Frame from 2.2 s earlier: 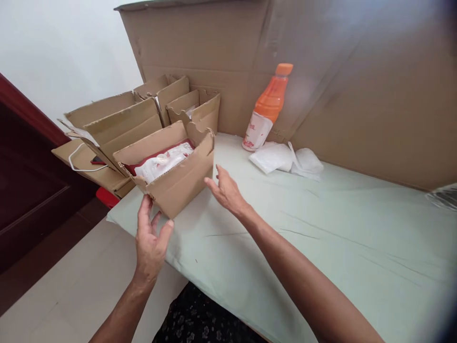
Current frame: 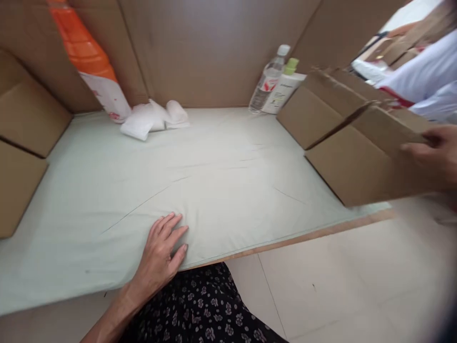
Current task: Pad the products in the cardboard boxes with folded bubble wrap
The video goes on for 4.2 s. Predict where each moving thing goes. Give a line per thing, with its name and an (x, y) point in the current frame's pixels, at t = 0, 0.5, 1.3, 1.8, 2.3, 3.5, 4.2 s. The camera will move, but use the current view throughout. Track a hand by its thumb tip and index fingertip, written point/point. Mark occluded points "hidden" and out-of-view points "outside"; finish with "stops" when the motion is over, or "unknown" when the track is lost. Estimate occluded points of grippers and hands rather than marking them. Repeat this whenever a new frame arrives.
cardboard box with white carton: hidden hidden (121, 152) (114, 149) (110, 145) (139, 127) (143, 120)
long bubble wrap piece: (176, 114) (176, 114) (176, 114) (176, 114) (180, 98) (214, 163) (214, 163)
left hand: (181, 242)/(188, 230) (161, 232)/(161, 209) (121, 193)/(112, 185) (100, 193)/(90, 189) (100, 195)/(92, 189) (137, 176)/(130, 158) (135, 176)/(130, 164)

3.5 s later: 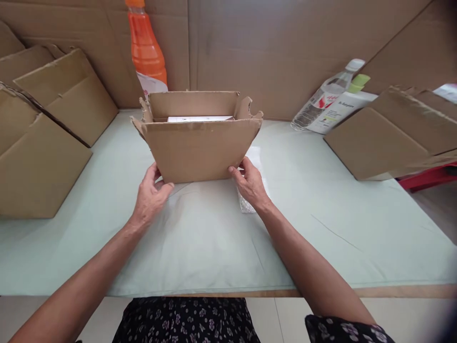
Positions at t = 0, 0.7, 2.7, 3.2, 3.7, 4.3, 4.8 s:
cardboard box with white carton: (198, 138) (201, 130) (200, 136) (200, 136) (200, 136) (203, 132) (202, 124)
left hand: (174, 184)/(170, 163) (172, 182)/(168, 168) (165, 182)/(160, 176) (167, 190)/(163, 183) (165, 191)/(162, 183) (175, 160)/(169, 147) (161, 203)/(164, 190)

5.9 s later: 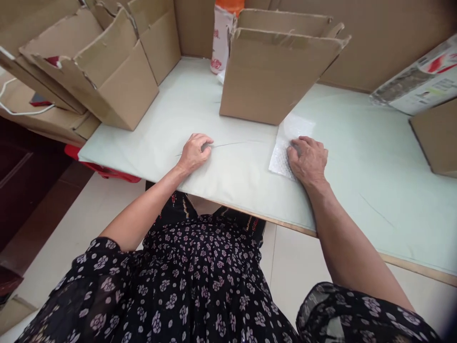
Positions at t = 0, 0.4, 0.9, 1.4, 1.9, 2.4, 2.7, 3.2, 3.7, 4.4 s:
cardboard box with white carton: (275, 69) (275, 69) (275, 69) (275, 69) (275, 69) (278, 67) (280, 66) (277, 59) (276, 63) (276, 63)
long bubble wrap piece: (289, 146) (289, 146) (289, 146) (289, 146) (289, 146) (289, 146) (289, 146) (289, 146) (289, 146) (297, 163)
left hand: (207, 148)/(213, 146) (204, 148)/(210, 145) (203, 148)/(210, 146) (205, 149)/(211, 147) (210, 141)/(215, 133) (229, 112)/(227, 102) (229, 116)/(228, 106) (230, 117)/(225, 106) (220, 113)/(213, 97) (274, 171)/(280, 176)
right hand: (289, 148)/(287, 143) (287, 148)/(286, 141) (288, 148)/(287, 141) (289, 147)/(289, 142) (297, 150)/(295, 147) (292, 111)/(297, 102) (294, 113)/(295, 108) (290, 117)/(292, 107) (311, 130)/(305, 125) (317, 134)/(306, 138)

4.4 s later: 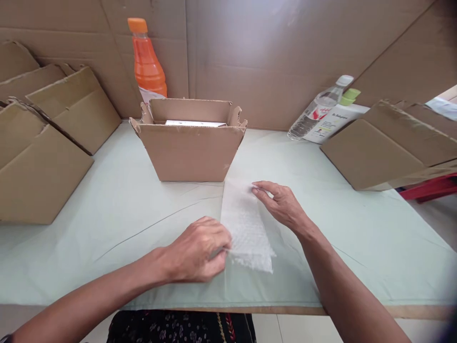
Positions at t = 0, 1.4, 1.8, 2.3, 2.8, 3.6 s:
long bubble wrap piece: (245, 221) (206, 240) (208, 234) (211, 234) (211, 229) (217, 228)
left hand: (221, 250)/(228, 256) (182, 290)/(200, 285) (188, 273)/(195, 264) (191, 257)/(194, 242) (194, 245)/(203, 233) (197, 233)/(206, 224)
right hand: (252, 188)/(245, 189) (216, 247)/(214, 226) (207, 279)/(203, 252) (375, 256)/(374, 229) unknown

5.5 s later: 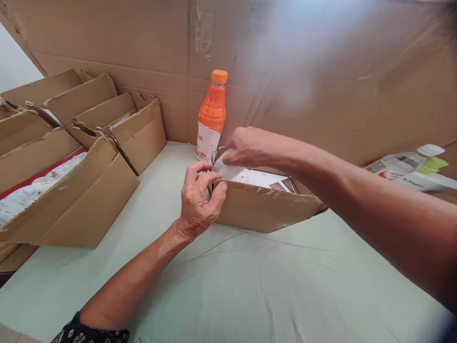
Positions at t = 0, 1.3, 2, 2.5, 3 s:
cardboard box with white carton: (263, 195) (256, 194) (216, 220) (161, 148) (158, 134)
long bubble wrap piece: (226, 166) (217, 172) (177, 231) hidden hidden
left hand: (221, 183)/(220, 180) (222, 200)/(209, 175) (195, 295)/(170, 252) (177, 202)/(159, 176) (167, 181)/(158, 167)
right hand: (225, 166)/(231, 167) (286, 162)/(272, 161) (254, 224)/(251, 203) (183, 180)/(183, 163) (172, 185)/(174, 166)

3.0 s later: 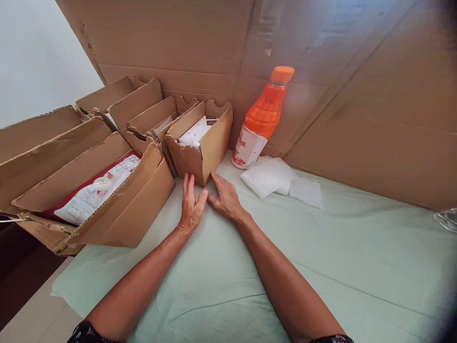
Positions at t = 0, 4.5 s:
left hand: (205, 191)/(196, 174) (248, 272)/(236, 264)
right hand: (207, 194)/(210, 174) (352, 317)/(336, 287)

